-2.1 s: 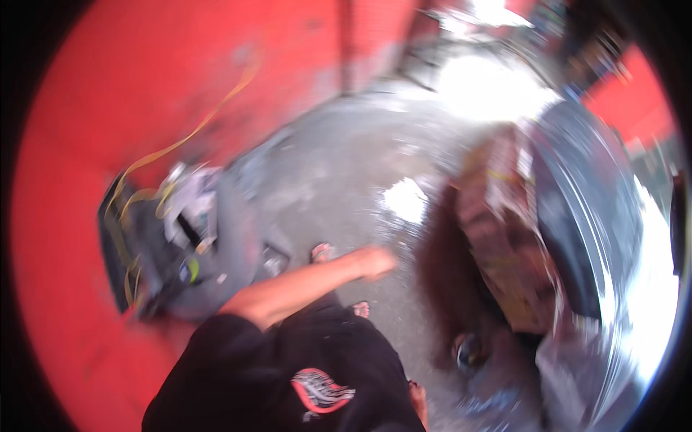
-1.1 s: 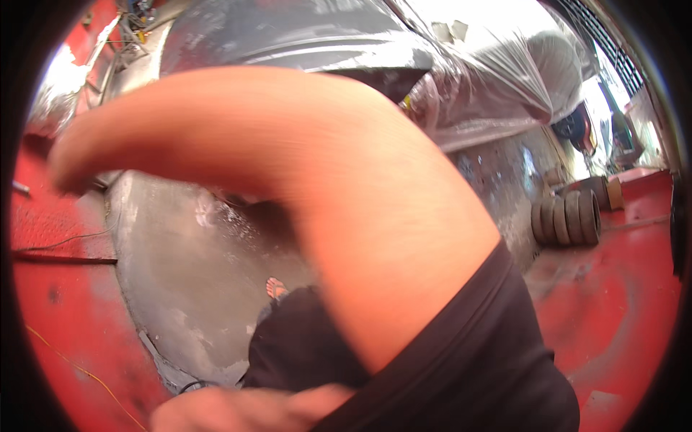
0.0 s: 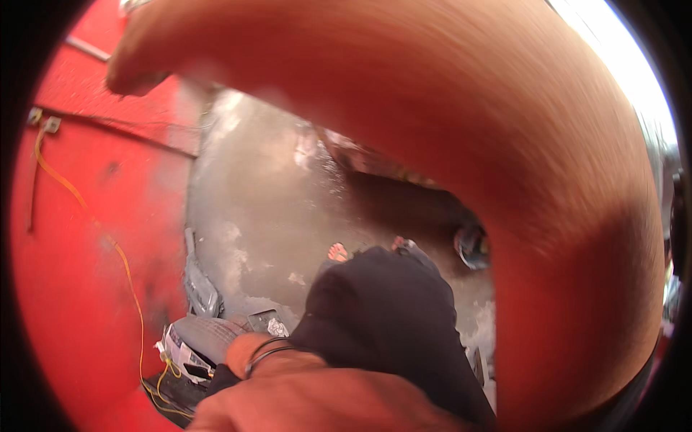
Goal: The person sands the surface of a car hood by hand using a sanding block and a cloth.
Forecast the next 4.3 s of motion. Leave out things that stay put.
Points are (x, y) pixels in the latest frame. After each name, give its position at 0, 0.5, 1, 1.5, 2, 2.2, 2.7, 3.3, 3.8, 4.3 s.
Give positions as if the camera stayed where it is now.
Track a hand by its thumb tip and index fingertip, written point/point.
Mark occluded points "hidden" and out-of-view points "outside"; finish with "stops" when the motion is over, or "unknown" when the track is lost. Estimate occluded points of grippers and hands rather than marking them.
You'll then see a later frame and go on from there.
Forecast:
sanding block wrapped in dark sandpaper: (147, 84) hidden hidden hidden (448, 355) (453, 338) hidden hidden hidden hidden
right hand: (191, 77)/(191, 75) (235, 35)/(233, 35) (301, 140)/(300, 139) (421, 248)/(420, 237) (447, 353)/(458, 350) (456, 337)/(464, 335) (469, 311)/(472, 308) (489, 284)/(486, 276) (495, 290)/(492, 290) (504, 280)/(497, 281)

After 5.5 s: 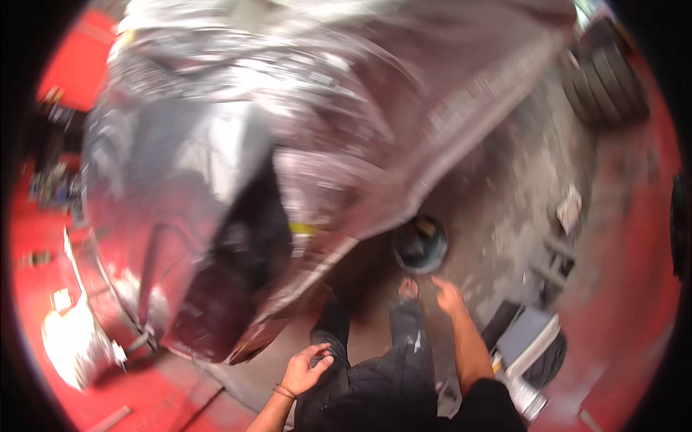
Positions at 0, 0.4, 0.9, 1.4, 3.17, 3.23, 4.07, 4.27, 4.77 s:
sanding block wrapped in dark sandpaper: hidden (417, 244) (423, 252) (322, 266) (138, 256) (139, 257) (145, 277) (144, 277) (121, 261)
left hand: (330, 360)/(334, 354) (337, 351)/(334, 346) (341, 347)/(340, 345) (294, 354)/(297, 349) (123, 408)/(123, 405) (105, 404)/(105, 403) (42, 322)/(40, 325) (46, 311)/(47, 311) (67, 248)/(72, 242)
right hand: (444, 296)/(436, 282) (413, 254)/(416, 239) (422, 251)/(422, 244) (327, 266)/(319, 237) (147, 275)/(141, 250) (148, 276)/(143, 251) (144, 278)/(151, 266) (141, 278)/(149, 273) (121, 256)/(125, 253)

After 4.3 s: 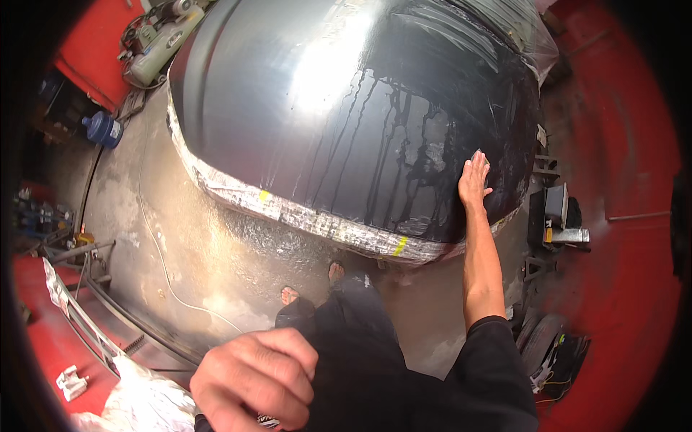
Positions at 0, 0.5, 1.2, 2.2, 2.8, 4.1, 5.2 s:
sanding block wrapped in dark sandpaper: (478, 158) (474, 137) (419, 119) (480, 182) (488, 176) (437, 130) (478, 141)
left hand: outside/(301, 429) (237, 167)/(252, 153) (338, 62)/(347, 50) (338, 63)/(345, 49) (345, 70)/(343, 47) (340, 69)/(339, 48) (351, 80)/(345, 58)
right hand: (470, 163)/(481, 153) (454, 140)/(468, 132) (395, 115)/(421, 116) (463, 172)/(478, 181) (477, 165)/(490, 175) (411, 127)/(432, 123) (462, 139)/(479, 139)

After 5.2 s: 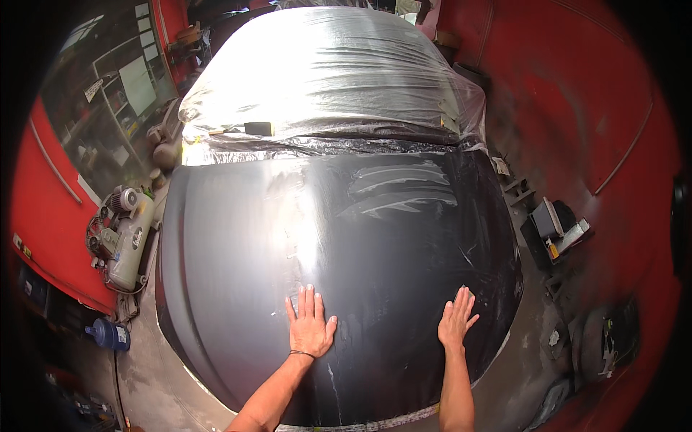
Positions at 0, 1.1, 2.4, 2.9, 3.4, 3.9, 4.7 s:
sanding block wrapped in dark sandpaper: (464, 294) (469, 299) (480, 271) (486, 300) (468, 312) (459, 341) (429, 382)
left hand: (334, 319)/(315, 294) (344, 324)/(326, 301) (340, 310)/(323, 285) (347, 310)/(329, 285) (343, 309)/(323, 283) (340, 309)/(321, 284) (330, 304)/(311, 279)
right hand: (450, 304)/(464, 289) (460, 306)/(471, 292) (468, 278)/(479, 265) (475, 302)/(487, 291) (457, 318)/(471, 305) (445, 348)/(461, 334) (410, 382)/(430, 374)

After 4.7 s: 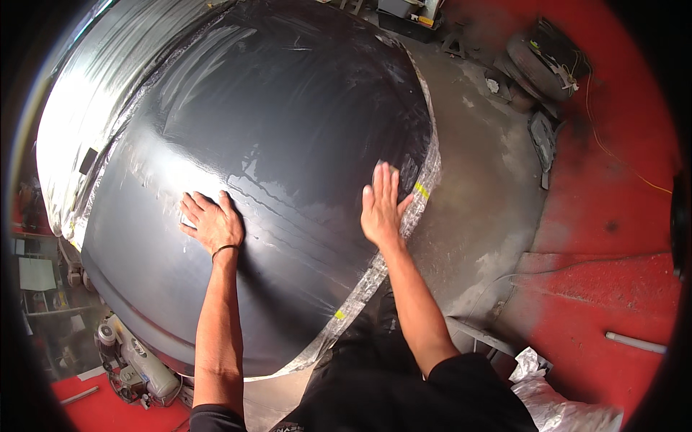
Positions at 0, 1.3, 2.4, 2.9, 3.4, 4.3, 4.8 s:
sanding block wrapped in dark sandpaper: (387, 173) (398, 182) (382, 61) (383, 70) (375, 75) (281, 138) (304, 185)
left hand: (222, 194)/(192, 194) (220, 195)/(191, 194) (214, 205)/(189, 199) (218, 202)/(192, 197) (227, 196)/(201, 192) unknown
right hand: (368, 188)/(381, 167) (383, 200)/(394, 178) (378, 75)/(375, 61) (381, 86)/(378, 69) (367, 91)/(369, 72) (291, 157)/(278, 135) (308, 209)/(297, 180)

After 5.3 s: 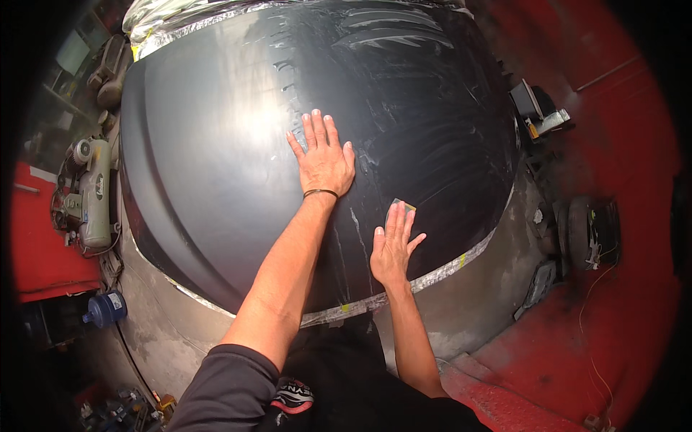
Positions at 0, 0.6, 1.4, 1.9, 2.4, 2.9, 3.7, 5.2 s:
sanding block wrapped in dark sandpaper: (402, 212) (414, 239) (485, 226) (465, 244) (475, 237) (493, 217) (518, 157) (594, 153)
right hand: (385, 229)/(400, 205) (393, 251)/(409, 232) (474, 227)/(485, 220) (448, 245)/(464, 236) (465, 239)/(474, 230) (482, 225)/(489, 211) (524, 159)/(511, 150) (601, 155)/(589, 158)

